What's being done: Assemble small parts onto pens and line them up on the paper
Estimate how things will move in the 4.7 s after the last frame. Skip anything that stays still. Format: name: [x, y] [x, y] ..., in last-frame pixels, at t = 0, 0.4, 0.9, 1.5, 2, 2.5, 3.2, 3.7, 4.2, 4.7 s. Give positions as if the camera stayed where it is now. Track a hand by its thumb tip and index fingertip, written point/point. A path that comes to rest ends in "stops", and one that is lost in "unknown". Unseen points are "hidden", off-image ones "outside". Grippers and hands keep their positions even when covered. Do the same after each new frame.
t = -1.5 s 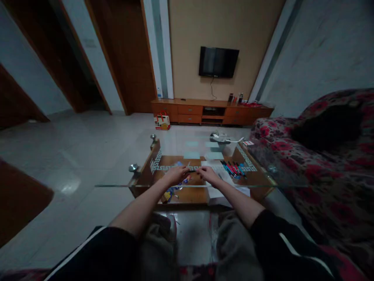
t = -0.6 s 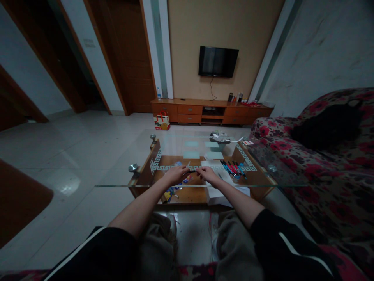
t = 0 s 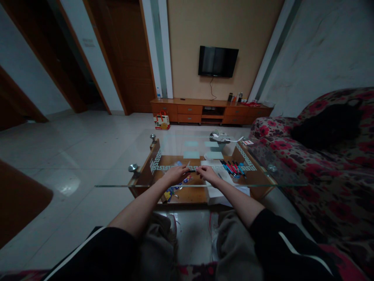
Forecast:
right hand: [196, 168]/[198, 173] [196, 169]/[197, 171] [209, 167]/[209, 167] [215, 170]/[212, 169] [216, 169]/[213, 165] [194, 168]/[196, 178] [195, 171]/[195, 177] stops

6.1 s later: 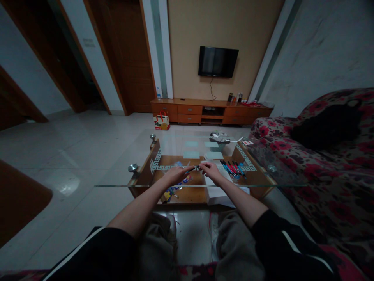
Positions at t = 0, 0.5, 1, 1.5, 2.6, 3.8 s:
short black pen grip: [200, 168] [216, 162] [216, 168] hidden [215, 168] [215, 168]
left hand: [189, 175]/[194, 167] [188, 175]/[193, 168] [188, 175]/[192, 168] [189, 175]/[192, 168] [191, 175]/[189, 174] [191, 176]/[189, 173]
right hand: [200, 165]/[199, 167] [217, 163]/[215, 161] [217, 170]/[215, 165] [217, 166]/[216, 160] [196, 174]/[195, 174] [196, 173]/[197, 173]

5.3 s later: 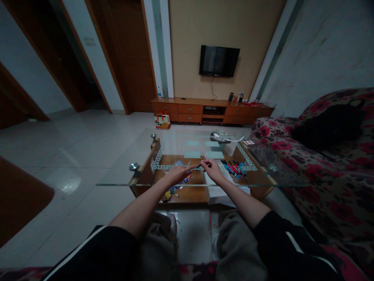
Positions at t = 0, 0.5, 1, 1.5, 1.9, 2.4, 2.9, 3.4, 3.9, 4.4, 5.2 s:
slim black pen part: [200, 165] [204, 161] [213, 167] [213, 167] [212, 167] [212, 167] hidden hidden hidden hidden hidden
left hand: [190, 174]/[196, 166] [190, 173]/[194, 167] [190, 174]/[194, 168] [190, 174]/[193, 168] [190, 174]/[194, 168] [190, 174]/[194, 168] [190, 174]/[195, 169] [191, 175]/[195, 170] [190, 174]/[192, 172] stops
right hand: [202, 163]/[202, 164] [208, 159]/[207, 160] [215, 165]/[213, 160] [214, 167]/[212, 162] [214, 167]/[211, 162] [214, 167]/[212, 161] [199, 171]/[198, 168] [200, 171]/[199, 171] [201, 171]/[199, 171] [208, 170]/[208, 169] [207, 170]/[206, 170]

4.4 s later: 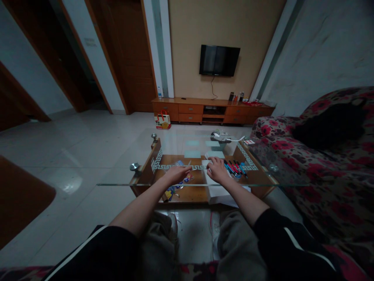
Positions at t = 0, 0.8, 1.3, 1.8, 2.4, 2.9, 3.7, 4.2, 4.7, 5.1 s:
left hand: [188, 173]/[190, 171] [190, 174]/[191, 171] [191, 176]/[195, 171] [184, 172]/[186, 168] [183, 173]/[189, 167] [186, 172]/[190, 171] [199, 167]/[201, 167] [194, 164]/[194, 161] [193, 166]/[192, 161] [196, 169]/[197, 164]
right hand: [209, 169]/[209, 168] [208, 169]/[207, 170] [202, 173]/[200, 172] [216, 173]/[215, 172] [215, 174]/[215, 174] [209, 170]/[210, 172] [207, 169]/[204, 167] [209, 168]/[209, 163] [219, 163]/[221, 157] [223, 170]/[223, 164]

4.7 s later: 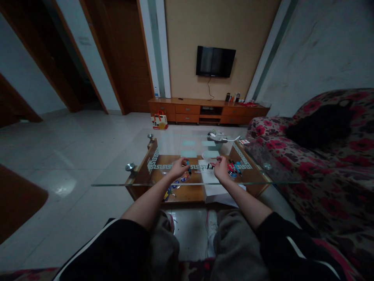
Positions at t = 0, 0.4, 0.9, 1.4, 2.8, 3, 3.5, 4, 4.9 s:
blue and black pen: [189, 167] [192, 170] [190, 173] [191, 173] [191, 174] [191, 174] [192, 172] stops
left hand: [190, 166]/[189, 161] [193, 169]/[194, 164] [191, 171]/[189, 167] [188, 169]/[188, 165] [192, 173]/[189, 167] [193, 176]/[190, 168] [194, 172]/[194, 168] [201, 175]/[199, 174] [198, 169]/[197, 168]
right hand: [216, 163]/[217, 157] [219, 169]/[220, 163] [217, 172]/[216, 165] [218, 169]/[216, 165] [216, 171]/[218, 172] [215, 171]/[218, 172] [212, 163]/[211, 162] [202, 167]/[200, 166] [204, 168]/[201, 167]

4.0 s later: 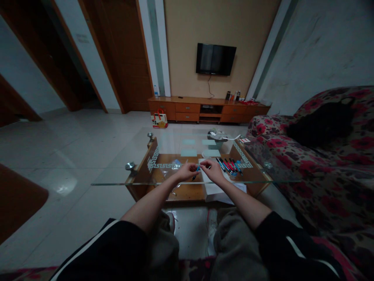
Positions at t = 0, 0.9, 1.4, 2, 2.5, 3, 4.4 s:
left hand: [201, 174]/[199, 173] [198, 168]/[197, 167] [194, 164]/[194, 163] [194, 164]/[193, 163] [194, 164]/[193, 163] [194, 165]/[193, 164] [197, 170]/[199, 169]
right hand: [202, 166]/[201, 165] [204, 167]/[201, 166] [208, 174]/[206, 171] [209, 174]/[208, 173] [209, 174]/[210, 175] [208, 163]/[206, 163] [202, 163]/[203, 166]

